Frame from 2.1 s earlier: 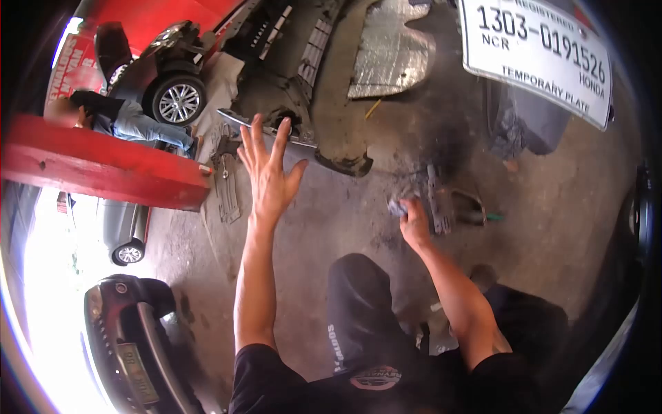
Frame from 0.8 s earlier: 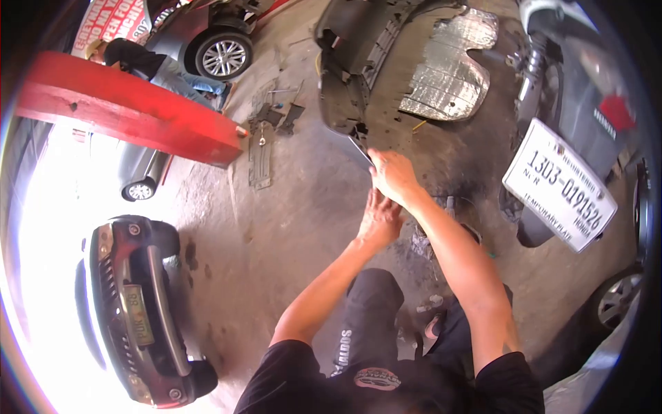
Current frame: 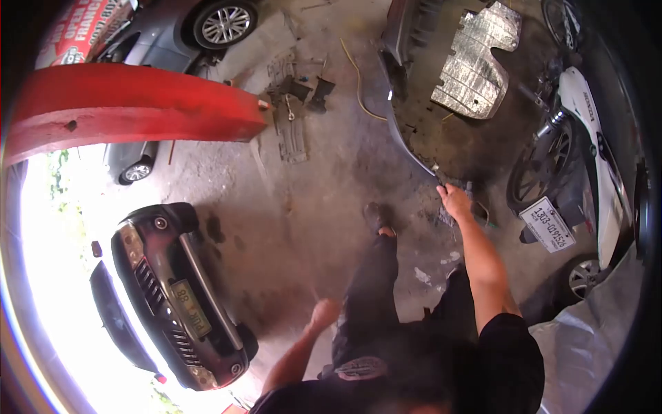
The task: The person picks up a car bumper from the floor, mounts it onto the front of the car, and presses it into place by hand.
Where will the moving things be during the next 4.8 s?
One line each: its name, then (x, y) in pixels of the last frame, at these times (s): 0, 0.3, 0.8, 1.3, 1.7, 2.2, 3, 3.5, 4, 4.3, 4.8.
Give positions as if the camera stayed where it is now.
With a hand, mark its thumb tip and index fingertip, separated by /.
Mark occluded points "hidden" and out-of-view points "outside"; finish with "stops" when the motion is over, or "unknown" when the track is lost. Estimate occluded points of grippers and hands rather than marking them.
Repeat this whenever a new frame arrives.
gray car front bumper with grille: (403, 36) (389, 15) outside outside outside outside outside outside outside outside outside
left hand: (340, 314)/(337, 308) (284, 258)/(283, 250) (322, 136)/(330, 121) (394, 40)/(393, 28) (377, 36)/(391, 31) (251, 32)/(252, 34) (240, 57)/(243, 59) (249, 22)/(253, 26) outside outside outside
right hand: (438, 189)/(446, 191) (440, 191)/(448, 194) (447, 199)/(453, 205) (437, 167)/(448, 169) outside outside outside outside outside outside outside

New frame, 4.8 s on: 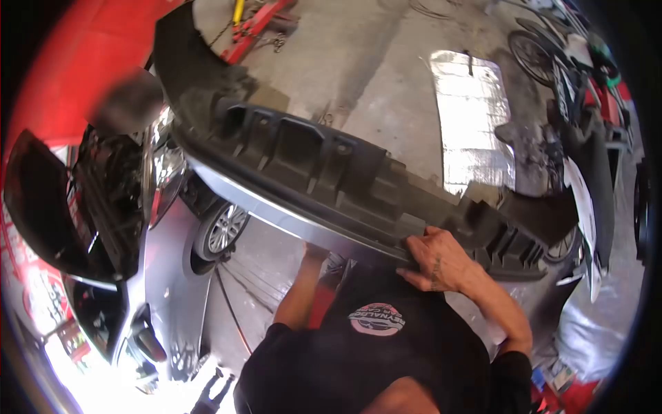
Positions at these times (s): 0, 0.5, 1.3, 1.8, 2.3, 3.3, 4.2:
gray car front bumper with grille: (346, 223) (361, 224) (416, 239) (405, 203) (339, 72) (192, 34) (181, 59)
left hand: (333, 223)/(333, 212) (364, 220)/(364, 212) (337, 281)/(334, 278) (252, 288)/(242, 281) (240, 227)/(245, 230) (190, 115)/(193, 108) (199, 106)/(201, 103)
right hand: (407, 274)/(415, 252) (447, 262)/(461, 244) (488, 231)/(494, 204) (462, 199)/(463, 167) (372, 57)/(364, 41) (202, 14)/(193, 16) (182, 46)/(177, 52)

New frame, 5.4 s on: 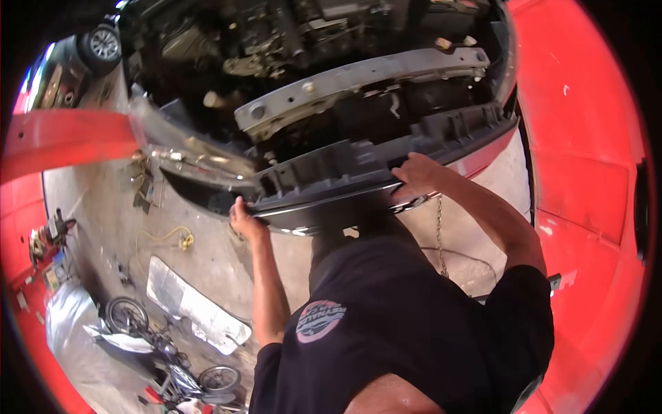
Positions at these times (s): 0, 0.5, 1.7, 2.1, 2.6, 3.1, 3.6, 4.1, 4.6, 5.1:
gray car front bumper with grille: (367, 191) (372, 174) (372, 161) (417, 146) (439, 139) (442, 136) (434, 131) (402, 148) (389, 147) (387, 147)
left hand: (238, 198)/(243, 202) (239, 189)/(244, 189) (373, 169)/(383, 178) (370, 156)/(389, 158) (400, 159)/(384, 154) (406, 156)/(392, 153) (403, 161)/(384, 152) (371, 146)/(382, 152) (348, 157)/(358, 166) (330, 162)/(347, 171)
right hand: (397, 199)/(404, 177) (400, 176)/(408, 156) (395, 158)/(399, 140) (424, 127)/(422, 115) (503, 103)/(501, 108) (502, 95)/(506, 103) (504, 90)/(506, 97) (500, 93)/(499, 99) (495, 99)/(498, 97) outside

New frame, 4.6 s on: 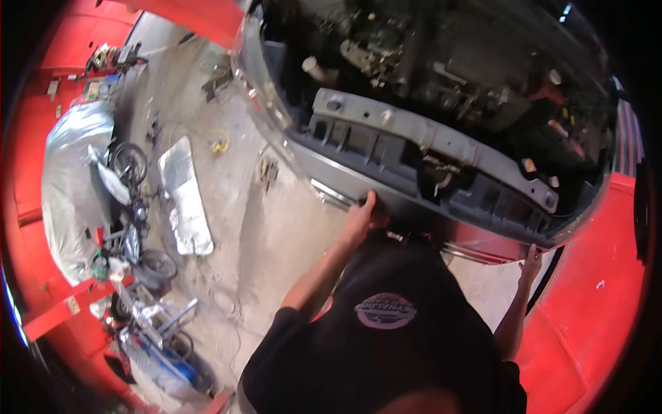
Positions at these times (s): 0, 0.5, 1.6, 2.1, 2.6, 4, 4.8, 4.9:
gray car front bumper with grille: (414, 210) (408, 210) (378, 188) (377, 191) (382, 202) (380, 196) (385, 203) (385, 203)
small bolt: hidden hidden hidden (364, 104) (334, 124) hidden (335, 131) (332, 131)
left hand: (372, 193)/(377, 205) (357, 185)/(366, 202) (357, 185)/(358, 190) (354, 181)/(361, 200) stops
right hand: (532, 244)/(536, 245) (458, 32)/(458, 29) outside (365, 106)/(364, 104) (340, 126)/(337, 121) (342, 131)/(341, 129) (335, 129)/(337, 124) (334, 130)/(335, 126)

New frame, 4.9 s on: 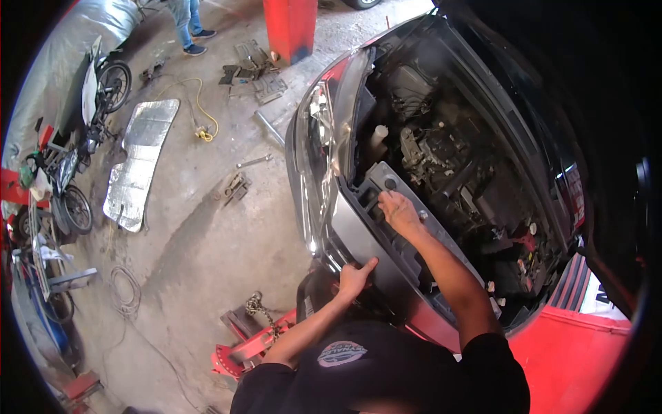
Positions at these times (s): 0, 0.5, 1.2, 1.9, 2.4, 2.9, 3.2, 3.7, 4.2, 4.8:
gray car front bumper with grille: (393, 285) (396, 287) (400, 293) (399, 292) (393, 299) (399, 298) (400, 298) (403, 298) stops

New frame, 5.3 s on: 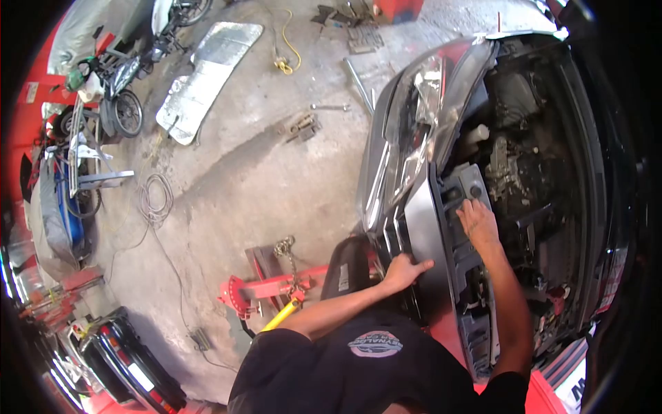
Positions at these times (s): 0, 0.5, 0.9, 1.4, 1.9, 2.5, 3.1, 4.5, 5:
gray car front bumper with grille: (437, 295) (431, 296) (399, 160) stops
left hand: (433, 262)/(416, 273) (433, 263)/(417, 272) (374, 277)/(370, 283) (339, 239)/(343, 238) (117, 90)/(153, 65) unknown
right hand: (461, 211)/(466, 210) (464, 208)/(469, 208) (462, 207)/(462, 204) (469, 212)/(469, 212) (469, 215)/(471, 217) (448, 230)/(447, 237) (268, 138)/(264, 135) (293, 103)/(290, 108) (262, 93)/(263, 99)

